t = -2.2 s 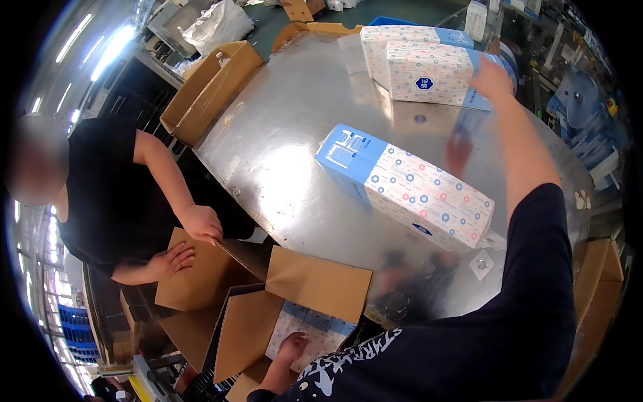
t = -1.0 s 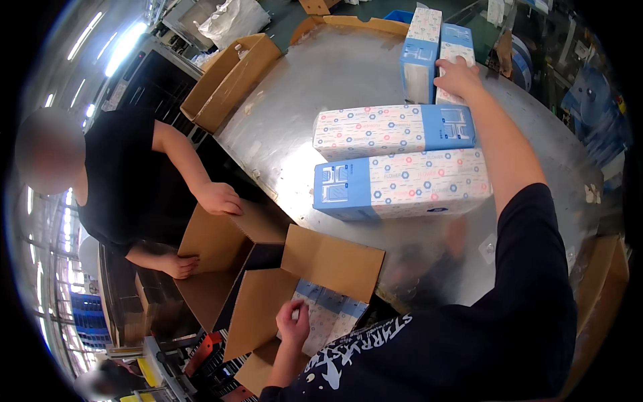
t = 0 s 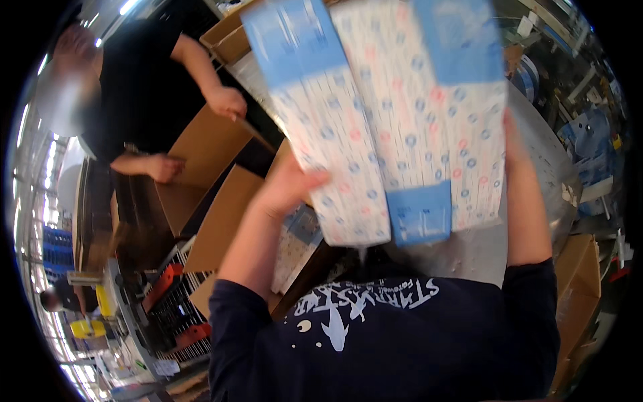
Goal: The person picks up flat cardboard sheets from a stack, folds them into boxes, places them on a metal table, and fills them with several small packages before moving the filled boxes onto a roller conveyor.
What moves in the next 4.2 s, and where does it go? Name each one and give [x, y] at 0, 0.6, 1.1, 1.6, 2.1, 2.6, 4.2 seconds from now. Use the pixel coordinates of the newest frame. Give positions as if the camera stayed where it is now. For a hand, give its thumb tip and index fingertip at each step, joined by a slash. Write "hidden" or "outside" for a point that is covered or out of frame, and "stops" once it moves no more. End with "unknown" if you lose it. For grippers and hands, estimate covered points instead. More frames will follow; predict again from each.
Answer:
brown and navy cardboard box: [256, 241] [256, 241] [271, 262] [264, 267] [245, 275] [244, 264] [154, 312]
blue and white tissue pack: [320, 126] [246, 223] [254, 240] [254, 240] hidden hidden hidden
blue and white tissue pack: [400, 126] [272, 234] [263, 269] [258, 274] hidden hidden hidden
blue and white tissue pack: [469, 116] [296, 277] [296, 277] [296, 277] hidden hidden hidden
left hand: [325, 176]/[326, 139] [240, 250]/[237, 239] [205, 291]/[196, 284] [252, 341]/[254, 318] [252, 298]/[224, 283] [211, 270]/[209, 264] [202, 328]/[195, 323]
right hand: [500, 104]/[470, 104] [330, 214]/[326, 207] [289, 244]/[303, 221] [318, 222]/[320, 203] [218, 221]/[210, 206] [273, 236]/[279, 213] unknown

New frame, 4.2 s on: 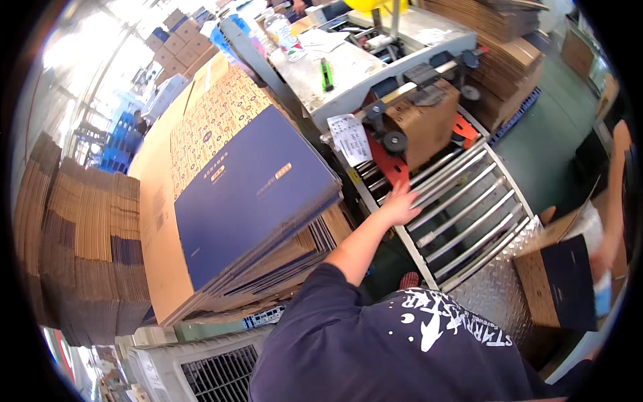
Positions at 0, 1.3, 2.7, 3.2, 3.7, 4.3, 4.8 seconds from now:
brown and navy cardboard box: [226, 181] [202, 202] hidden [536, 363] [542, 332] [529, 331] [547, 333]
left hand: [419, 211]/[418, 191] [287, 234]/[255, 195] unknown

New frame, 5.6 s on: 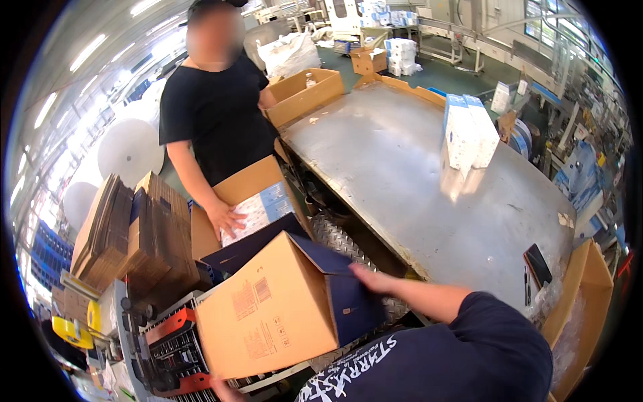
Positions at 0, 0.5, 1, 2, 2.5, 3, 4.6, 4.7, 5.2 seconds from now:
brown and navy cardboard box: [286, 307] [306, 301] [306, 308] [325, 291] stops
three blue and white tissue packs: [468, 131] [468, 131] [468, 131] [479, 121] [468, 136] [462, 142] [337, 225] [304, 264] [300, 316]
left hand: [225, 369]/[223, 364] [275, 342]/[274, 326] [273, 354]/[251, 338] [278, 334]/[261, 327] [283, 330]/[273, 329] [351, 278]/[343, 275] [220, 290]/[235, 259] [197, 304]/[209, 264] [286, 313]/[270, 297]
right hand: [359, 266]/[354, 261] [346, 277]/[328, 260] [372, 287]/[377, 257] [472, 158]/[473, 146] [489, 137]/[496, 125] [482, 145]/[483, 125] [417, 322]/[405, 311] [396, 351]/[388, 345] [489, 254]/[493, 240]

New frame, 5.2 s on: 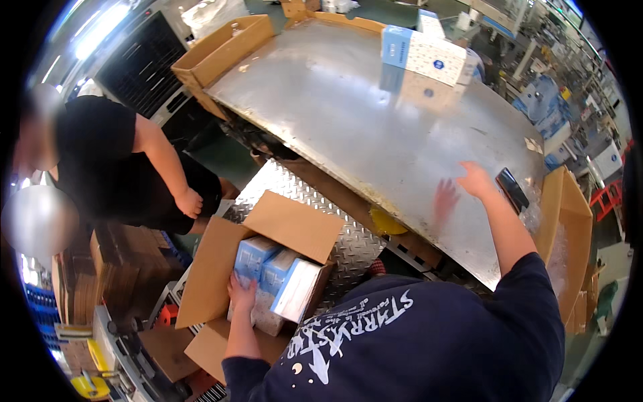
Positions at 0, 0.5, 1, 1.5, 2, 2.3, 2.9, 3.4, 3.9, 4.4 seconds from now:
three blue and white tissue packs: [273, 281] [307, 272] [315, 256] [319, 249] [313, 255] stops
three blue and white tissue packs: [427, 55] [427, 55] [427, 55] [427, 55] [416, 38] [415, 48] [424, 64] [416, 69] [433, 136] [399, 82]
left hand: [258, 282]/[237, 270] [323, 255]/[317, 241] [343, 281]/[328, 254] [362, 246]/[360, 221] [313, 246]/[310, 247] [306, 252]/[302, 254] [307, 248]/[296, 261] [335, 187]/[327, 187] [385, 171]/[377, 158] [375, 205]/[365, 161]
right hand: [457, 180]/[458, 165] [462, 175]/[459, 171] [420, 180]/[416, 178] [369, 190]/[359, 183] [426, 91]/[421, 70] [429, 77]/[430, 67] [455, 87]/[454, 84] [443, 77]/[449, 65] [473, 136]/[463, 140] [471, 97]/[440, 94]

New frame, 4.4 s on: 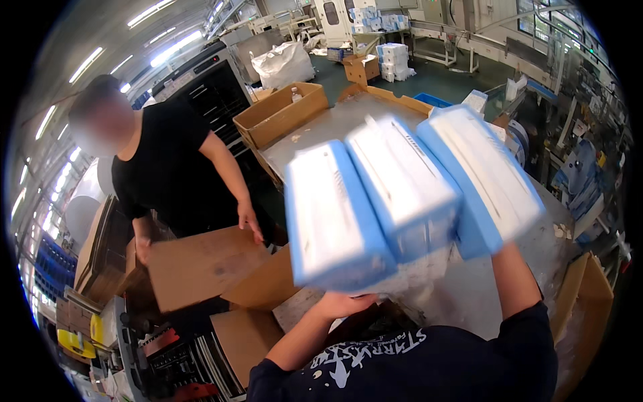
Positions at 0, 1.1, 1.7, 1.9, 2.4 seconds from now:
brown and navy cardboard box: [271, 312] [309, 332] [302, 330] [300, 332] [316, 319]
three blue and white tissue packs: [402, 196] [276, 339] stops
left hand: [373, 297]/[371, 259] [230, 352]/[212, 344] [279, 368]/[274, 356] [284, 401]/[287, 377] [262, 351]/[238, 343]
right hand: [486, 200]/[458, 195] [353, 321]/[358, 293] [312, 327]/[299, 317] [310, 334]/[295, 320] [298, 297]/[310, 293]

